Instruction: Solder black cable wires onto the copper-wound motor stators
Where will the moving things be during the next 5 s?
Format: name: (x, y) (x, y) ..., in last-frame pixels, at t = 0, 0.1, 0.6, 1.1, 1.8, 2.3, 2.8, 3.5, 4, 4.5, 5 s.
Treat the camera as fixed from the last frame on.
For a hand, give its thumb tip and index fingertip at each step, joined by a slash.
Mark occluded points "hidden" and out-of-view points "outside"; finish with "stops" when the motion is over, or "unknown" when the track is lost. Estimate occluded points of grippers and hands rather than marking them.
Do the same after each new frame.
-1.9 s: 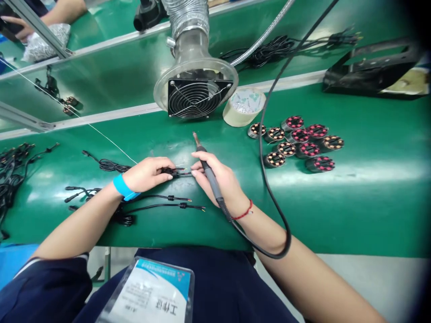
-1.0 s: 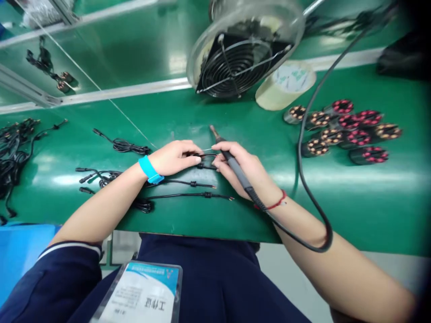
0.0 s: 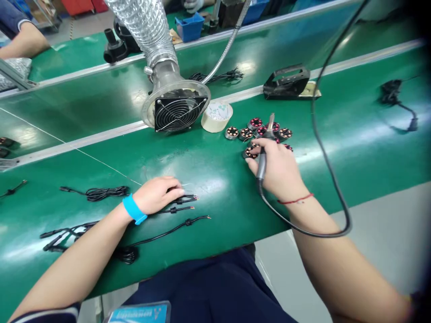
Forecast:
soldering iron: (263, 160) (250, 159) (209, 169) (197, 177) (203, 180) (203, 178) (199, 179) (196, 182) (199, 182) (201, 181) (204, 178)
solder wire: (88, 155) (83, 155) (68, 152) (88, 147) (97, 146) (103, 143) (95, 153) (89, 153) (97, 146) (87, 155) (87, 157)
copper-wound motor stator: (251, 152) (238, 155) (200, 170) (187, 175) (188, 179) (188, 178) (188, 178) (187, 182) (188, 182) (190, 180) (192, 176)
left hand: (183, 188)/(179, 196) (182, 181)/(178, 193) (173, 173)/(174, 176) (172, 184)/(175, 178) (179, 182)/(178, 181) (181, 183)/(178, 186) (174, 173)/(176, 170) (180, 170)/(171, 178) (177, 178)/(178, 183) (181, 179)/(178, 186) (182, 179)/(177, 183)
right hand: (247, 159)/(250, 144) (236, 160)/(233, 147) (194, 175)/(199, 153) (188, 184)/(185, 163) (188, 188)/(187, 162) (188, 187)/(187, 162) (189, 184)/(184, 163) (188, 185)/(180, 168) (189, 189)/(181, 168) (190, 187)/(185, 166) (191, 184)/(188, 163)

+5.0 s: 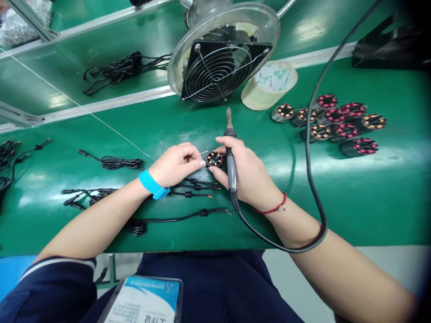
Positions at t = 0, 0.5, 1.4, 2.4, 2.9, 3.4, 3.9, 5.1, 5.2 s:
soldering iron: (231, 163) (236, 162) (264, 144) (267, 160) (260, 165) (251, 163) (248, 163) (242, 168) (240, 170)
solder wire: (98, 118) (94, 106) (136, 82) (127, 105) (128, 110) (94, 109) (91, 111) (88, 115) (88, 114)
bundle of black cables: (123, 69) (123, 69) (102, 82) (2, 191) stops
left hand: (203, 160)/(196, 164) (207, 161)/(204, 169) (142, 70)/(136, 64) outside (71, 146)/(60, 126) (204, 166)/(201, 173) (196, 166)/(196, 165) (215, 172)/(203, 179) (214, 174)/(203, 177)
right hand: (212, 168)/(214, 142) (215, 162)/(218, 140) (246, 135)/(244, 118) (229, 155)/(241, 135) (230, 154)/(239, 136) (227, 161)/(233, 139) (224, 158)/(231, 134) (211, 169)/(222, 143) (211, 172)/(220, 149)

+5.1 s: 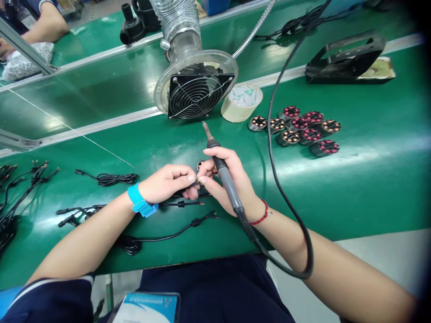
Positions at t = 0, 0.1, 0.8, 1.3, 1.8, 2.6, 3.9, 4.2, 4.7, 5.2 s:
soldering iron: (224, 175) (223, 177) (218, 170) (255, 172) (250, 176) (250, 175) (209, 175) (216, 171) (220, 172) (220, 174)
solder wire: (88, 138) (87, 138) (93, 138) (100, 139) (105, 140) (108, 140) (98, 134) (89, 132) (99, 128) (100, 128)
left hand: (203, 180)/(194, 188) (202, 183)/(194, 186) (183, 170)/(184, 174) (184, 166)/(185, 171) (184, 165)/(185, 170) (185, 165)/(185, 170) (187, 166)/(186, 172) (185, 165)/(185, 166) (191, 168)/(190, 172) (187, 172)/(189, 176)
right hand: (198, 178)/(205, 155) (200, 181)/(203, 160) (206, 172)/(199, 150) (218, 167)/(225, 161) (216, 171)/(221, 168) (216, 170)/(223, 166) (199, 168)/(189, 157) (203, 168)/(195, 153) (200, 170)/(197, 152) (205, 171)/(195, 155)

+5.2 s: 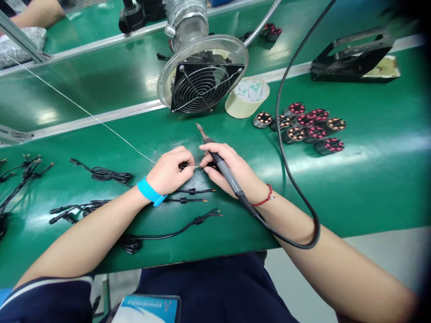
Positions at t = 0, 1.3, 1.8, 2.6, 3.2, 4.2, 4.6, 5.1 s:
soldering iron: (225, 170) (268, 179) (263, 181) (229, 170) (220, 168) stops
solder wire: (98, 118) (109, 129) (114, 132) (105, 127) (96, 124) (99, 122) (98, 120) (105, 116)
left hand: (190, 168)/(191, 173) (190, 168)/(189, 173) (189, 168)/(189, 172) (189, 167)/(189, 171) (189, 162)/(189, 163) (190, 164)/(191, 163) (196, 168)/(199, 163) (196, 168)/(194, 171)
right hand: (208, 167)/(199, 150) (230, 171)/(228, 170) (228, 174)/(227, 172) (205, 165)/(201, 150) (206, 166)/(199, 149) (203, 168)/(201, 147) stops

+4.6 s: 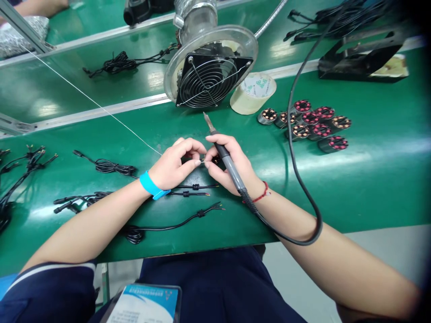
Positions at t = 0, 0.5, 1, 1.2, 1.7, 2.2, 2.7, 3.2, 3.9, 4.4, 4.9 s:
soldering iron: (227, 161) (228, 162) (226, 166) (227, 166) (228, 161) (266, 171) (274, 173) (271, 174) (258, 171) (225, 165) (223, 167)
solder wire: (104, 109) (111, 106) (104, 113) (110, 112) (108, 114) (116, 115) (127, 121) (128, 123) (125, 123) (118, 118) (99, 115)
left hand: (200, 161)/(203, 157) (200, 162)/(198, 165) (194, 164)/(195, 167) (193, 163)/(195, 166) (195, 163)/(195, 166) (194, 160)/(197, 165) (196, 158)/(198, 165) (195, 158)/(197, 164) (195, 158)/(197, 163) (195, 160)/(198, 162) (193, 154)/(190, 159)
right hand: (207, 164)/(207, 142) (209, 164)/(206, 142) (213, 166)/(202, 148) (217, 167)/(202, 148) (207, 159)/(203, 142) (225, 156)/(221, 145) (237, 163)/(235, 168) (236, 165)/(234, 167) (224, 155)/(221, 135) (210, 161)/(201, 147) (210, 164)/(201, 147)

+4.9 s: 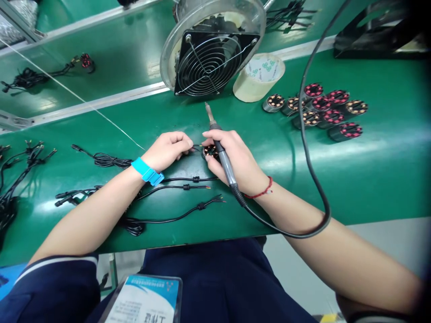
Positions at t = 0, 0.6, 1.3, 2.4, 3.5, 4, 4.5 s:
soldering iron: (224, 159) (219, 160) (222, 163) (244, 162) (262, 127) (253, 134) (251, 128)
solder wire: (91, 107) (93, 110) (51, 97) (48, 95) (96, 93) (95, 86) (93, 94)
copper-wound motor stator: (210, 152) (210, 150) (210, 152) (188, 126) stops
copper-wound motor stator: (273, 103) (273, 103) (273, 103) (273, 103) (270, 104) (255, 119) (243, 122)
coiled black cable: (110, 161) (111, 161) (110, 161) (96, 131) stops
left hand: (193, 146)/(190, 151) (199, 147)/(197, 156) (174, 125)/(176, 123) (189, 112)/(195, 126) (199, 155)/(204, 157) (199, 153)/(203, 155) (194, 149)/(199, 151)
right hand: (211, 156)/(201, 138) (207, 155)/(197, 142) (209, 160)/(203, 140) (215, 156)/(221, 134) (253, 129)/(256, 105) (247, 129)/(242, 115) (240, 128)/(241, 109)

